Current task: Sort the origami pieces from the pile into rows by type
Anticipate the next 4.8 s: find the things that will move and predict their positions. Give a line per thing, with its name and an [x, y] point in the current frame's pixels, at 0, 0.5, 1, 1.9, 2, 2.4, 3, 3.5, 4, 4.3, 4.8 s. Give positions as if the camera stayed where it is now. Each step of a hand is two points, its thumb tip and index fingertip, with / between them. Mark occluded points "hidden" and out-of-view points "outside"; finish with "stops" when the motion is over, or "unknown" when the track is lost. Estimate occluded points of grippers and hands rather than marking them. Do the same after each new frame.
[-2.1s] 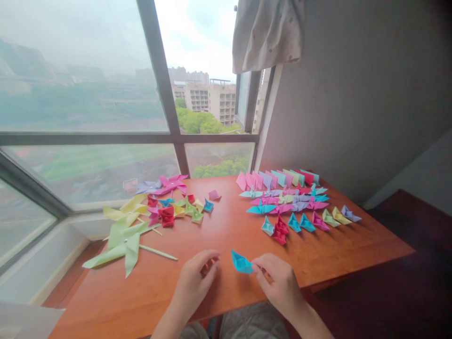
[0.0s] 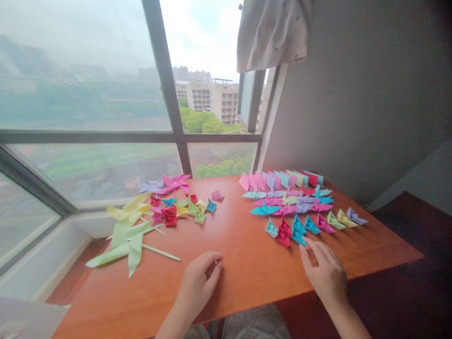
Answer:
light green paper boat: [199, 218] [202, 219] [218, 229] [241, 267] [241, 270] [292, 238] [313, 237] stops
left hand: [219, 263]/[224, 264] [205, 223]/[203, 221] [211, 236]/[214, 239] [227, 270]/[233, 270] [228, 268]/[234, 270] [218, 253]/[223, 250] [219, 255]/[224, 254] [219, 255]/[224, 253] [219, 249]/[223, 249] [187, 228]/[188, 224] [171, 227]/[171, 228]
right hand: [302, 249]/[301, 240] [263, 261]/[257, 256] [264, 261]/[257, 255] [255, 272]/[247, 259] [253, 273]/[244, 267] [305, 253]/[301, 250] [323, 248]/[321, 242] [320, 245]/[317, 239] [301, 250]/[299, 241] [260, 261]/[252, 254] [261, 261]/[253, 255]

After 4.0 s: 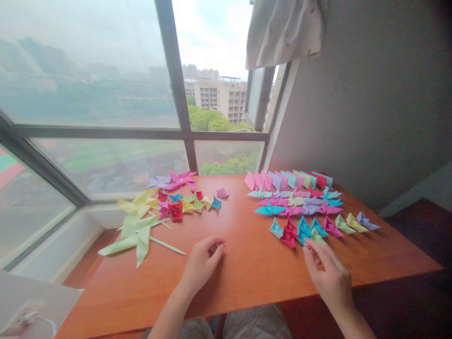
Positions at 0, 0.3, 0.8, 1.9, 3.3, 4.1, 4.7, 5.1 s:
red paper boat: [176, 211] [176, 211] [176, 211] [286, 258] [334, 241] stops
yellow paper boat: [188, 205] [188, 205] [188, 205] [188, 205] [188, 205] [189, 207] [230, 244] [244, 263]
left hand: [223, 246]/[228, 246] [193, 223]/[194, 219] [177, 222]/[177, 222] [231, 261]/[238, 260] [225, 253]/[231, 254] [193, 210]/[192, 215] [215, 247]/[221, 247] [228, 260]/[236, 261]
right hand: [307, 252]/[304, 243] [264, 260]/[256, 253] [265, 260]/[257, 253] [302, 272]/[294, 265] [282, 260]/[274, 253] [265, 258]/[256, 254] [262, 259]/[256, 255] [258, 265]/[252, 262]

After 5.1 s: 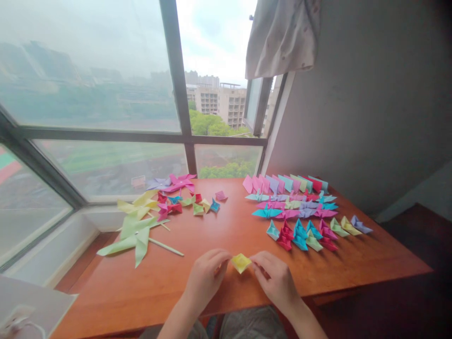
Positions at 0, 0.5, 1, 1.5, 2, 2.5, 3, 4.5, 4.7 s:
yellow paper boat: [241, 263] [320, 233] [345, 242] stops
light green paper boat: [198, 209] [198, 209] [198, 209] [198, 209] [198, 209] [198, 209] [201, 208] [344, 234] [364, 244]
left hand: [225, 260]/[233, 262] [222, 258]/[227, 255] [222, 257]/[227, 254] [222, 257]/[227, 254] [223, 257]/[228, 255] [201, 226]/[204, 221] [202, 211]/[201, 215] [225, 256]/[231, 253] [225, 256]/[231, 253]
right hand: [255, 266]/[249, 263] [333, 250]/[330, 244] [359, 254]/[356, 247] [355, 250]/[352, 244] [346, 244]/[345, 237] [255, 256]/[246, 251] [258, 253]/[250, 249] [355, 245]/[354, 237] [378, 253]/[375, 247]

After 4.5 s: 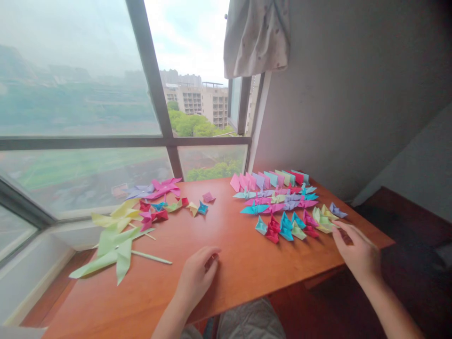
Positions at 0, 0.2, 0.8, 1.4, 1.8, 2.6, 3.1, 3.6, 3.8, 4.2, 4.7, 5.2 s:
light green paper boat: [323, 221] [341, 228] [335, 225] stops
small blue paper boat: [203, 209] [203, 209] [203, 209] [203, 209] [203, 209] [215, 216] [239, 256] [313, 215] [352, 215] [345, 222] stops
left hand: [215, 259]/[222, 254] [215, 259]/[222, 255] [215, 259]/[222, 256] [215, 259]/[222, 256] [204, 238]/[210, 234] [209, 221]/[212, 223] [227, 255]/[234, 257] [219, 256]/[225, 251] stops
right hand: [333, 230]/[332, 224] [353, 235]/[351, 229] [343, 230]/[340, 224] [277, 241]/[270, 235] [253, 251]/[245, 248] [255, 247]/[247, 244] [251, 253]/[244, 251] [325, 227]/[322, 222] [365, 223]/[362, 219] [356, 227]/[352, 225] [346, 223]/[344, 216] [250, 245]/[244, 243]

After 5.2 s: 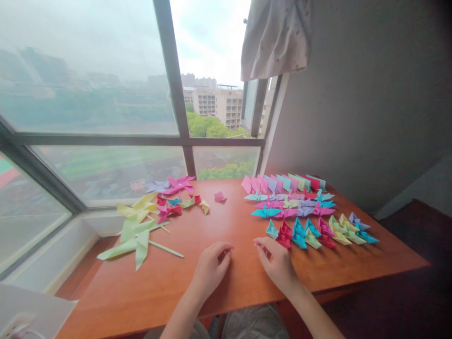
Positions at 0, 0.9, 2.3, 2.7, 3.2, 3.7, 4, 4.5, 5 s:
small pale yellow paper boat: [205, 206] [206, 206] [245, 250] [247, 241] [279, 250] stops
left hand: [228, 254]/[235, 252] [210, 213]/[209, 209] [237, 258]/[245, 262] [223, 245]/[227, 238] [226, 250]/[231, 247] [226, 251]/[232, 248] [223, 246]/[230, 243] [167, 214]/[164, 213] [168, 216]/[167, 215]
right hand: [260, 247]/[253, 244] [258, 249]/[250, 248] [254, 251]/[250, 252] [257, 248]/[255, 250] [290, 264]/[285, 262] [289, 262]/[286, 258] [269, 268]/[262, 264] [248, 263]/[242, 265] [248, 262]/[241, 263]

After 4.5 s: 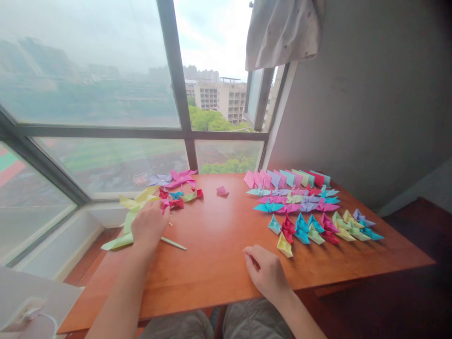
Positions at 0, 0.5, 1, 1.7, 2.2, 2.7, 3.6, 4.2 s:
magenta paper boat: [165, 207] [169, 208] [171, 207] [173, 207] [179, 205] [193, 205] [243, 253] [302, 249]
left hand: [169, 207]/[166, 206] [170, 209]/[169, 208] [168, 212]/[170, 210] [175, 210]/[172, 211] [176, 213]/[175, 212] [184, 212]/[186, 210] [223, 249]/[228, 244] [225, 252]/[230, 252]
right hand: [250, 256]/[244, 258] [250, 256]/[243, 256] [250, 256]/[243, 257] [250, 255]/[243, 256] [250, 256]/[243, 256] [250, 255]/[244, 255] [255, 260]/[251, 262] [309, 259]/[310, 258]

